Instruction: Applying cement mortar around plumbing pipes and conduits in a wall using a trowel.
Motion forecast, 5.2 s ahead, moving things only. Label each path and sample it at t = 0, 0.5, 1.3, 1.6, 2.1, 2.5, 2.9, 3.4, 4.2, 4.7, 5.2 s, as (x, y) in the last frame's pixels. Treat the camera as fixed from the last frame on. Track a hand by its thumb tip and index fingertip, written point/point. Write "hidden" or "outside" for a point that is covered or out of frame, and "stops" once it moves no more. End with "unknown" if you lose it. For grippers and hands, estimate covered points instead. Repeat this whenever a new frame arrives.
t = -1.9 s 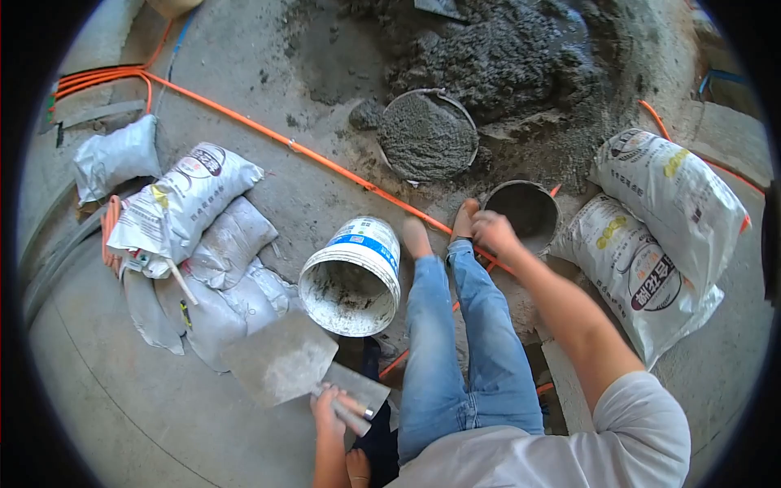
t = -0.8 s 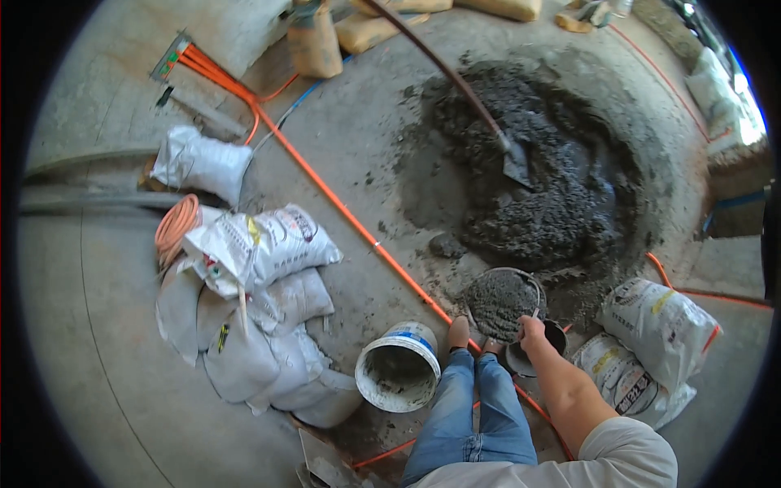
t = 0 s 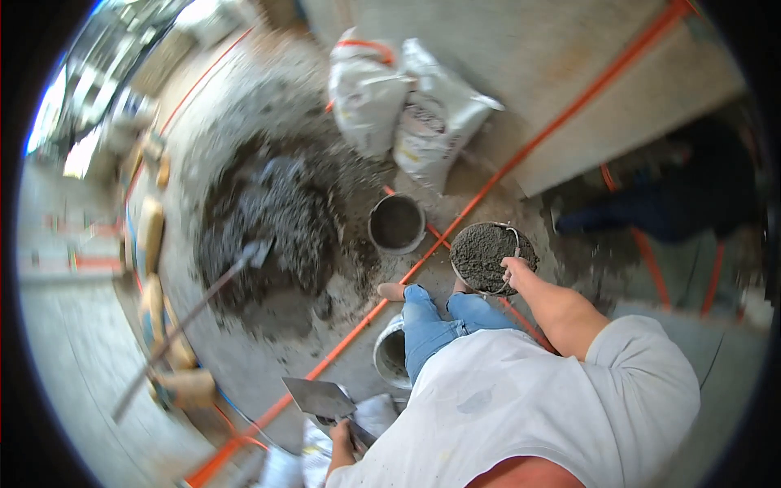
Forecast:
bucket of cement mortar: (491, 257) (530, 330) (503, 378) (522, 370) (563, 352) (561, 355) (601, 346) (621, 306) (687, 282) (710, 246) (712, 227)
square plastering hawk board: (320, 398) (305, 277) (629, 292) (666, 310) (671, 274) (683, 269) (705, 236) (713, 181) (719, 162) (732, 169) (720, 121)
rectangular finishing trowel with wooden handle: (354, 433) (460, 387) (617, 263) (651, 284) (651, 267) (675, 251) (693, 223) (703, 173) (715, 155) (725, 166) (719, 133)
left hand: (350, 421)/(345, 422) (280, 335)/(280, 322) (617, 279)/(613, 273) (655, 303)/(649, 298) (659, 277)/(655, 272) (678, 267)/(673, 261) (698, 234)/(694, 229) (708, 180)/(704, 175) (718, 161)/(714, 157) (728, 167)/(725, 165) (720, 128)/(718, 128)
right hand: (502, 265)/(509, 263) (536, 346)/(538, 351) (494, 398)/(493, 403) (507, 390)/(506, 395) (557, 360)/(554, 361) (549, 370)/(548, 370) (600, 352)/(600, 354) (621, 318)/(621, 319) (691, 289)/(693, 290) (716, 256)/(717, 255) (719, 239)/(719, 240)

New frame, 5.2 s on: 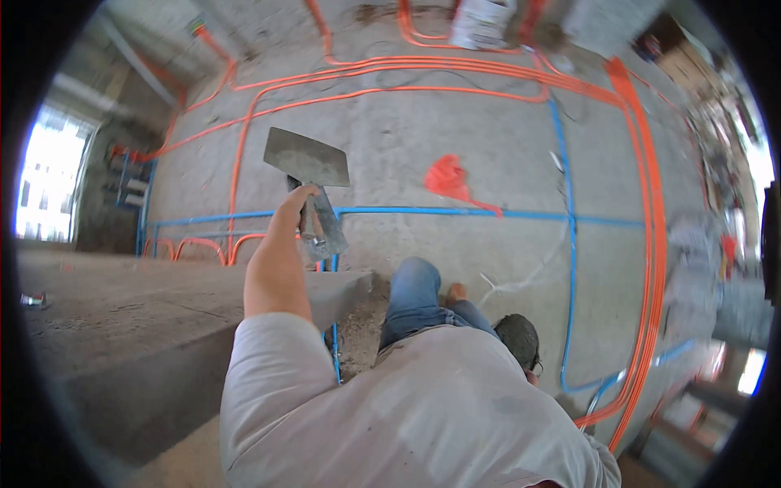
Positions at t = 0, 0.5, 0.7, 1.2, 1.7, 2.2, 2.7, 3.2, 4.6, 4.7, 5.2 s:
bucket of cement mortar: (517, 342) (503, 215) (483, 171) (382, 87) (305, 85) (234, 103) (198, 113) (181, 131) stops
square plastering hawk board: (307, 157) (195, 188) (177, 179) (149, 223) (137, 244) (115, 242) (104, 239) (106, 221) (149, 157) (150, 150) (156, 150)
rectangular finishing trowel with wooden handle: (320, 224) (235, 232) (218, 215) (188, 237) (167, 245) (136, 236) (117, 236) (112, 221) (159, 160) (161, 153) (164, 163)
left hand: (317, 192)/(314, 201) (217, 191)/(221, 200) (194, 185)/(200, 193) (165, 221)/(169, 227) (148, 238)/(153, 243) (123, 237)/(126, 242) (109, 233)/(111, 237) (109, 219)/(111, 223) (148, 156)/(151, 158) (149, 150)/(152, 151) (156, 152)/(159, 152)
right hand: (525, 385)/(523, 390) (529, 250)/(528, 246) (513, 190)/(513, 192) (400, 80)/(404, 79) (318, 72)/(321, 68) (240, 90)/(241, 86) (200, 104)/(200, 101) (182, 120)/(182, 117) (151, 148)/(155, 148) stops

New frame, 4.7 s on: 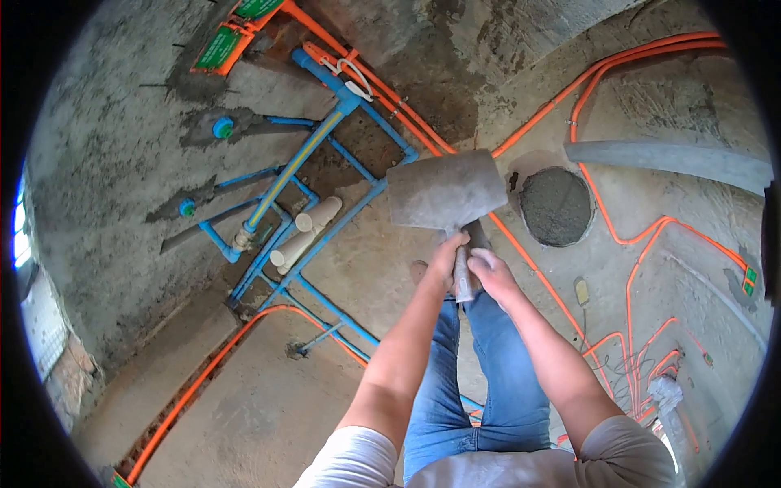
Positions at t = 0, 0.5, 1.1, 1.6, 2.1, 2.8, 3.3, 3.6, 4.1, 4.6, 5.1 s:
square plastering hawk board: (445, 190) (426, 125) (542, 121) (568, 123) (502, 109) (439, 118) (475, 188) (494, 194) (493, 206) (492, 207) (487, 197)
rectangular finishing trowel with wooden handle: (473, 246) (422, 193) (429, 146) (463, 145) (482, 176) (508, 134) stops
pointed masonry trowel: hidden hidden (547, 145) (575, 146) (517, 138) (555, 205) (567, 219) (540, 205) (537, 226) (544, 229) (524, 221)
left hand: (464, 240)/(465, 243) (439, 175)/(443, 172) (435, 153)/(434, 139) (469, 149)/(465, 136) (492, 162)/(488, 161) (438, 167)/(431, 163) (441, 199)/(439, 190) (459, 196)/(459, 189) (457, 205)/(458, 199) (457, 210)/(457, 201) (450, 208)/(451, 200)
right hand: (471, 264)/(474, 252) (435, 186)/(435, 175) (518, 149)/(529, 152) (536, 141)/(547, 147) (480, 164)/(495, 160) (547, 241)/(558, 238) (559, 252)/(567, 251) (540, 236)/(546, 235) (525, 250)/(531, 249) (540, 254)/(543, 252) (502, 247)/(515, 239)

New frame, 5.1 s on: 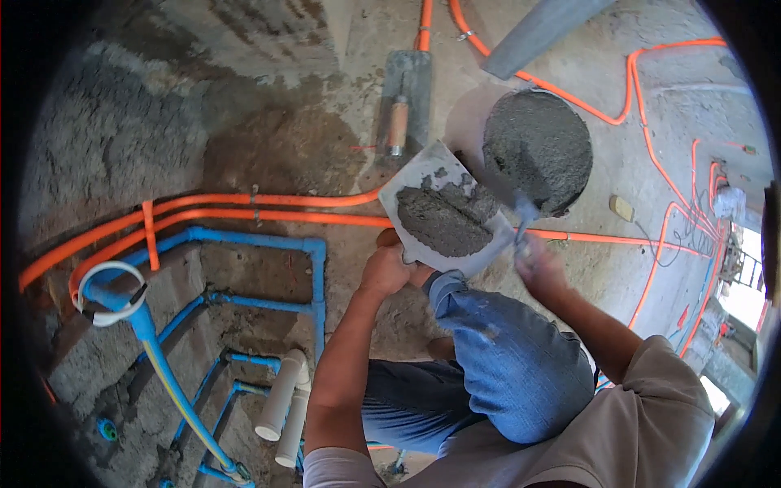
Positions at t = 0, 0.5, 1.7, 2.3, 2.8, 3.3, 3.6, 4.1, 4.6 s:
square plastering hawk board: (445, 211) (340, 200) (280, 225) (282, 257) (274, 252) (280, 234) (264, 237) (302, 237) (279, 264)
pointed masonry trowel: (515, 204) (376, 146) (306, 206) (196, 182) (210, 180) (276, 235) (324, 244) (228, 221) (190, 181)
left hand: (413, 266)/(407, 252) (358, 267)/(347, 257) (324, 277)/(314, 279) (323, 291)/(315, 289) (316, 280)/(317, 287) (322, 271)/(314, 273) (313, 278)/(305, 281) (342, 280)/(335, 289) (324, 285)/(322, 289)
right hand: (514, 262)/(522, 235) (436, 207)/(429, 174) (342, 194)/(313, 187) (224, 178)/(216, 172) (248, 194)/(241, 166) (321, 243)/(317, 217) (371, 227)/(354, 208) (261, 196)/(242, 187) (220, 177)/(221, 159)

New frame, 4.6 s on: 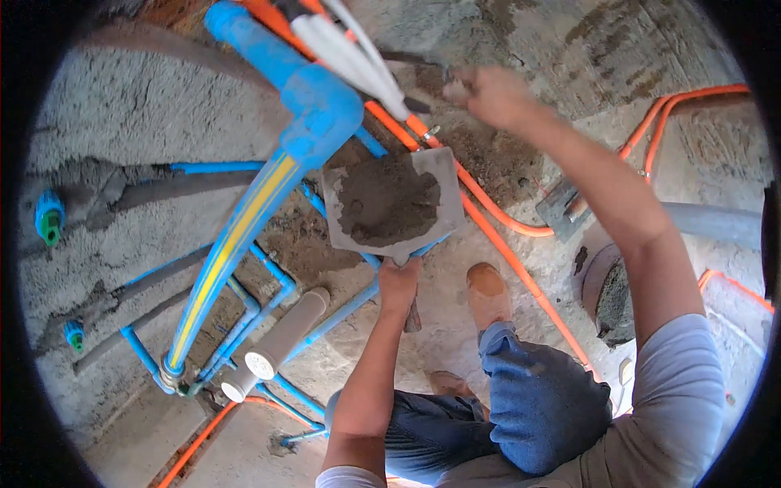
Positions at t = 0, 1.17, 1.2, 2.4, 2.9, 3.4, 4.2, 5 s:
square plastering hawk board: (392, 203) (406, 193) (401, 195) (436, 182) (450, 210) (400, 198) (464, 183) (566, 287)
pointed masonry trowel: (415, 62) (413, 76) (410, 81) (440, 166) (468, 165) (388, 51) (569, 232) (623, 302)
left hand: (418, 257)/(410, 258) (424, 251)/(414, 256) (422, 251)/(413, 256) (447, 248)/(430, 241) (427, 268)/(409, 262) (414, 257)/(405, 254) (462, 255)/(446, 242) (518, 299)/(517, 285)
right hand: (453, 91)/(458, 79) (447, 94)/(456, 87) (452, 104)/(460, 96) (481, 223)/(484, 196) (526, 181)/(519, 155) (429, 61)/(444, 58) (591, 295)/(594, 280) (619, 323)/(613, 338)

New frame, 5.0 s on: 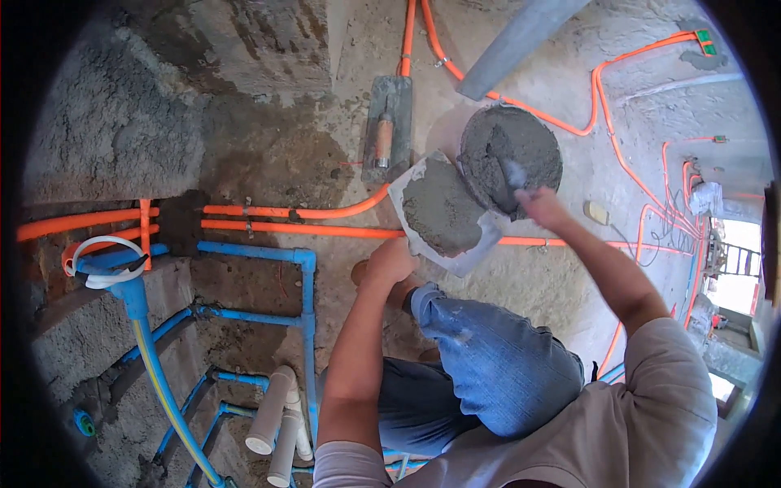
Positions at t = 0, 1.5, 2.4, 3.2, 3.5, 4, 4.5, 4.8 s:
square plastering hawk board: (445, 213) (451, 217) (285, 230) (257, 271) (270, 281) (259, 276) (271, 262) (242, 252)
pointed masonry trowel: (509, 174) (496, 186) (328, 212) (229, 250) (226, 214) (228, 154) (248, 289) (258, 280)
left hand: (412, 260)/(406, 249) (415, 263)/(410, 250) (326, 281)/(318, 280) (303, 300)/(298, 308) (309, 303)/(305, 311) (305, 303)/(301, 308) (314, 294)/(305, 294) (297, 289)/(291, 291)
right hand: (522, 194)/(533, 209) (512, 222)/(513, 229) (404, 235)/(396, 211) (257, 220)/(236, 215) (187, 188)/(180, 180) (239, 184)/(237, 165) (294, 296)/(280, 275) (299, 266)/(281, 249)

